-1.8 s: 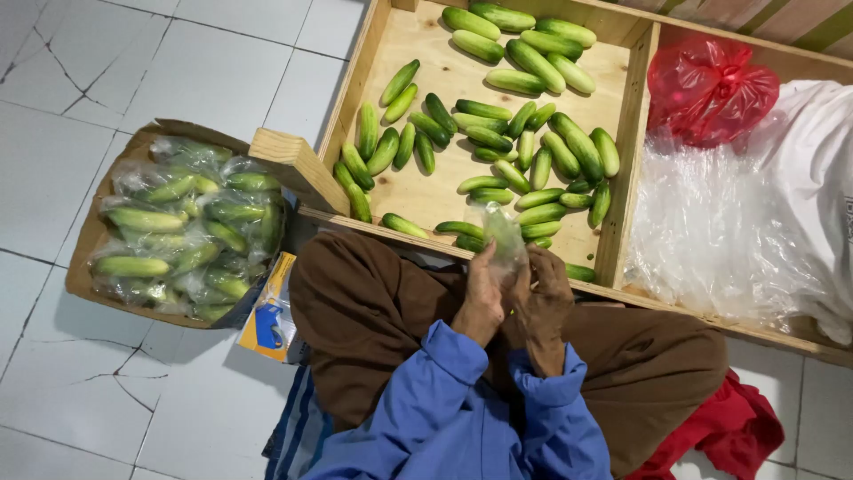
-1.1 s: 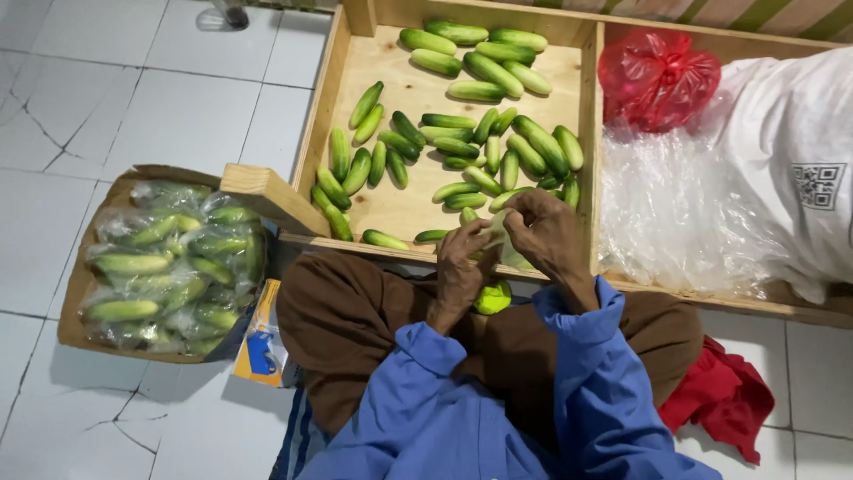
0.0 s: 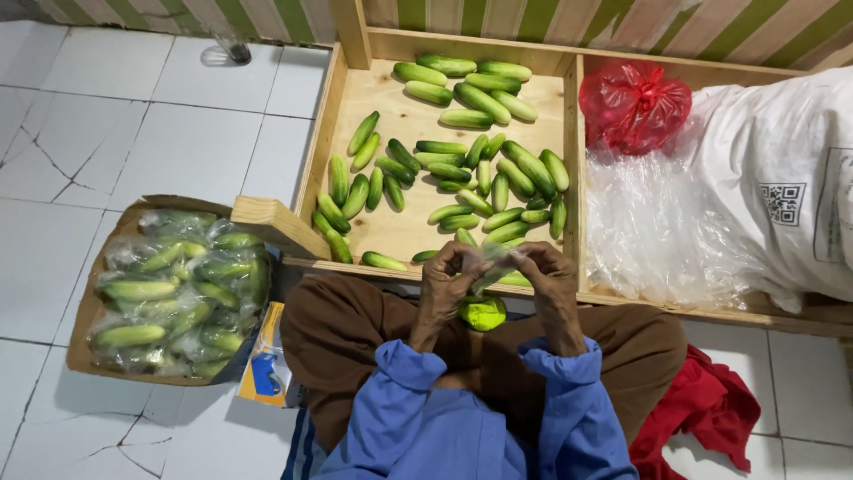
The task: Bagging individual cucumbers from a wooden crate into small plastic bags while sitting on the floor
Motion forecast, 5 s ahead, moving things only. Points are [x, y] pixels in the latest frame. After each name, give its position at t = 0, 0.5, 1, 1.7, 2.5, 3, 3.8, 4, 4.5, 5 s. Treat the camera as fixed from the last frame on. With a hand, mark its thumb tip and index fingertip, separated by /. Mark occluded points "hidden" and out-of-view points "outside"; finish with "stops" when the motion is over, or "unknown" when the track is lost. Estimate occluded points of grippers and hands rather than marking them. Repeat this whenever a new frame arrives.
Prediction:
cucumber in clear plastic bag: [486, 272] [486, 269] [478, 276] [480, 277] [476, 290] [482, 290] [470, 308] [475, 308] stops
left hand: [490, 263]/[478, 259] [488, 267]/[478, 263] [468, 260]/[469, 256] [473, 250]/[471, 251] [481, 277]/[480, 265] [486, 267]/[488, 257] [493, 284]/[491, 276] [491, 282]/[499, 275] [491, 279]/[495, 277] [496, 280]/[498, 284]
right hand: [514, 256]/[514, 252] [535, 237]/[522, 236] [502, 257]/[506, 253] [497, 262]/[502, 258] [495, 270]/[502, 263] [496, 274]/[499, 261] [490, 296]/[491, 286] [503, 289]/[507, 280] [517, 270]/[511, 264] [500, 283]/[502, 268]

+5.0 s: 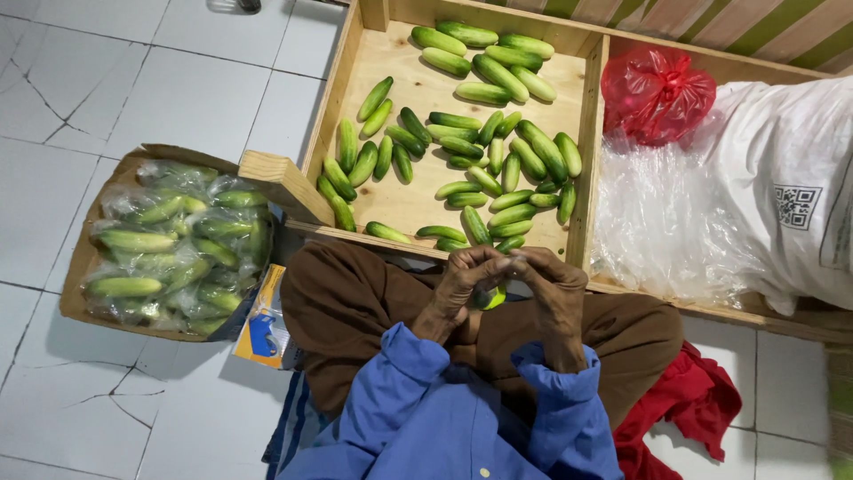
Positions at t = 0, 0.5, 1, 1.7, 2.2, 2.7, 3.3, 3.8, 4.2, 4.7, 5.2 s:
cucumber in clear plastic bag: [488, 288] [502, 234] [483, 244] [479, 243] [481, 234] [478, 243] [483, 234] [473, 240] [462, 240] [459, 241] [456, 250]
left hand: [508, 261]/[509, 264] [470, 225]/[486, 232] [482, 250]/[480, 265] [477, 256]/[478, 252] [481, 221]/[485, 212] [483, 229]/[478, 222] [485, 230]/[484, 211] [469, 228]/[469, 219] [455, 225]/[454, 223] [456, 223]/[463, 226] [460, 223]/[465, 229]
right hand: [513, 263]/[516, 248] [514, 212]/[521, 204] [490, 283]/[495, 277] [488, 287]/[481, 277] [490, 223]/[485, 220] [489, 223]/[492, 220] [486, 224]/[487, 228] [468, 234]/[464, 223] [466, 233]/[468, 224] [469, 223]/[474, 218] [459, 233]/[468, 219]

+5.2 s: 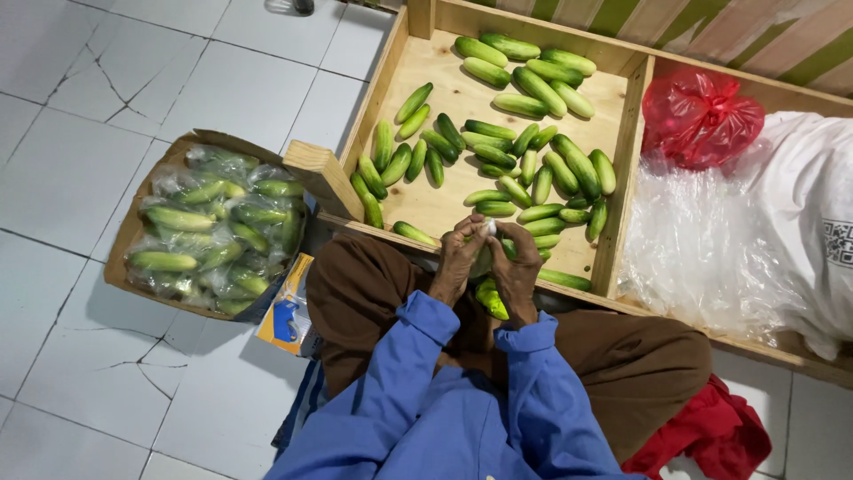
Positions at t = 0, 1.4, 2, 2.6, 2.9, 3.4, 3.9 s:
cucumber in clear plastic bag: [484, 253] [488, 244] [485, 246] [433, 241] [351, 256] [254, 249] [228, 220]
left hand: [489, 227]/[494, 234] [486, 234]/[488, 227] [479, 232]/[479, 227] [420, 226]/[421, 223] [310, 246]/[318, 241] [213, 247]/[214, 248] [196, 218]/[195, 221]
right hand: [488, 237]/[499, 224] [498, 229]/[494, 229] [488, 225]/[490, 222] [428, 219]/[427, 220] [355, 260]/[349, 239] [257, 264]/[266, 248] [233, 242]/[258, 213]

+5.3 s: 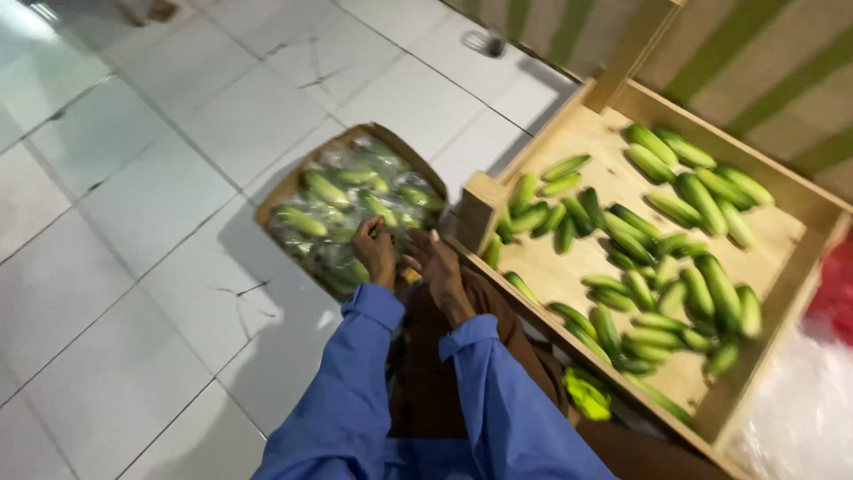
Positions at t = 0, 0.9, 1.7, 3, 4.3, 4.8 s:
neon yellow-green cloth: [588, 395] [588, 395] [588, 395] [615, 378] [666, 391] [709, 388]
green cucumber: [606, 331] [606, 331] [609, 323] [607, 324] [634, 367] [631, 385]
left hand: [378, 222]/[383, 217] [592, 323]/[613, 315] [599, 341]/[629, 322] [607, 311]/[609, 298] [636, 357]/[648, 354] [645, 351]/[657, 353]
right hand: [433, 233]/[413, 231] [621, 338]/[635, 331] [608, 343]/[623, 326] [614, 398]/[632, 379] [646, 414]/[666, 391] [687, 406]/[708, 386]

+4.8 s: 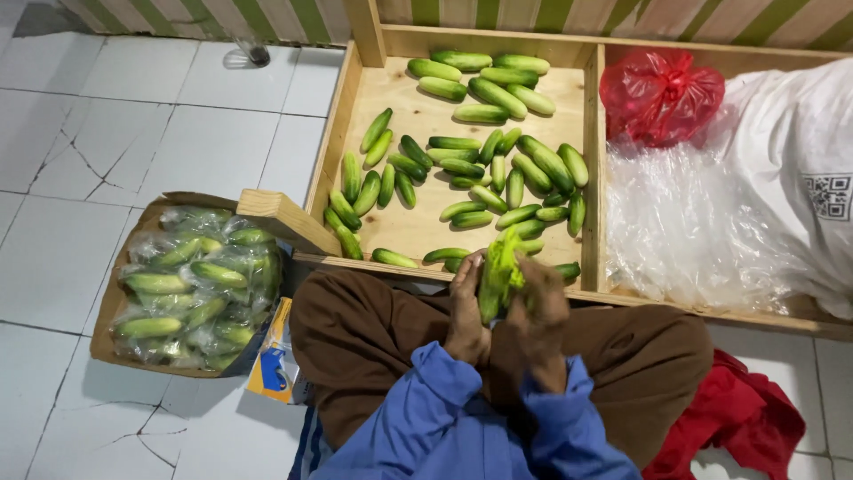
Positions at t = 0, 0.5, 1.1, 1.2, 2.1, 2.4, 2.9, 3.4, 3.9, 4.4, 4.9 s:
neon yellow-green cloth: [504, 264] [530, 244] [527, 303] [526, 305] [495, 314] stops
green cucumber: [492, 289] [511, 288] [509, 264] [506, 261] [569, 235] [625, 244] [627, 250] [624, 252] [553, 252] [502, 259] [475, 248]
small clear plastic bag: hidden hidden hidden hidden hidden hidden [668, 246] [683, 243] [582, 256] [506, 224] [451, 220]
left hand: [479, 257]/[493, 252] [497, 258]/[506, 247] [508, 255]/[516, 264] [507, 250]/[518, 267] [588, 227]/[574, 227] [640, 222]/[630, 232] [639, 231]/[634, 240] [635, 230]/[632, 237] [528, 207]/[564, 226] [498, 228]/[511, 232] [455, 229]/[456, 227]
right hand: [522, 283]/[517, 259] [536, 267]/[552, 238] [491, 309]/[483, 284] [499, 295]/[491, 282] [585, 276]/[584, 266] [652, 245]/[652, 240] [698, 243]/[703, 222] [714, 230]/[707, 222] [656, 250]/[650, 247] [564, 240]/[568, 221] [477, 270]/[491, 265]

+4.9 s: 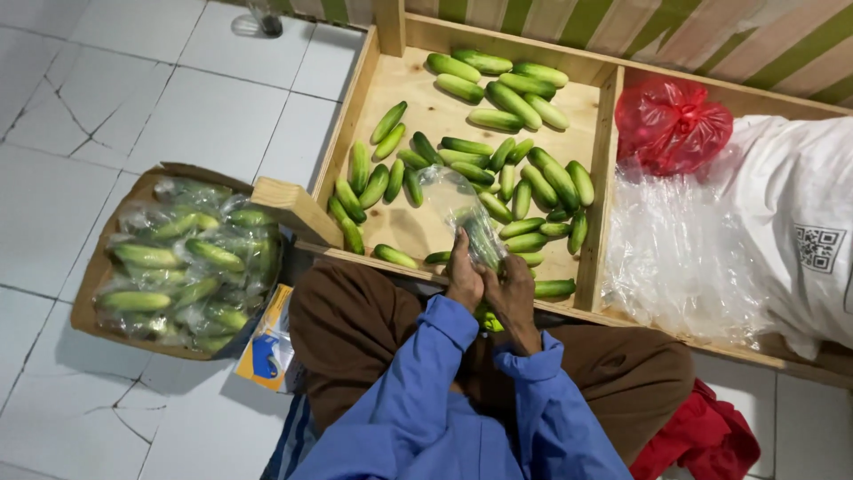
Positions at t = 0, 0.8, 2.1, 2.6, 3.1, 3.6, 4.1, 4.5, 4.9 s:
green cucumber: [482, 244] [528, 267] [494, 273] [492, 272] [495, 273] [492, 267] [491, 260] [491, 262] [501, 258]
small clear plastic bag: [461, 213] [447, 226] [477, 238] [486, 254] [505, 253] [511, 252] [506, 248] [502, 247] [510, 249]
left hand: [464, 223]/[463, 220] [455, 218]/[465, 216] [490, 238]/[497, 249] [499, 236]/[503, 246] [487, 242]/[499, 251] [481, 235]/[491, 252] [500, 244]/[494, 246] [496, 241]/[491, 236] [500, 237]/[494, 244]
right hand: [482, 266]/[496, 263] [549, 240]/[538, 240] [493, 256]/[503, 246] [505, 260]/[503, 256] [521, 252]/[520, 257] [512, 248]/[511, 255] [522, 243]/[520, 251] [522, 236]/[520, 244] [533, 243]/[533, 227]

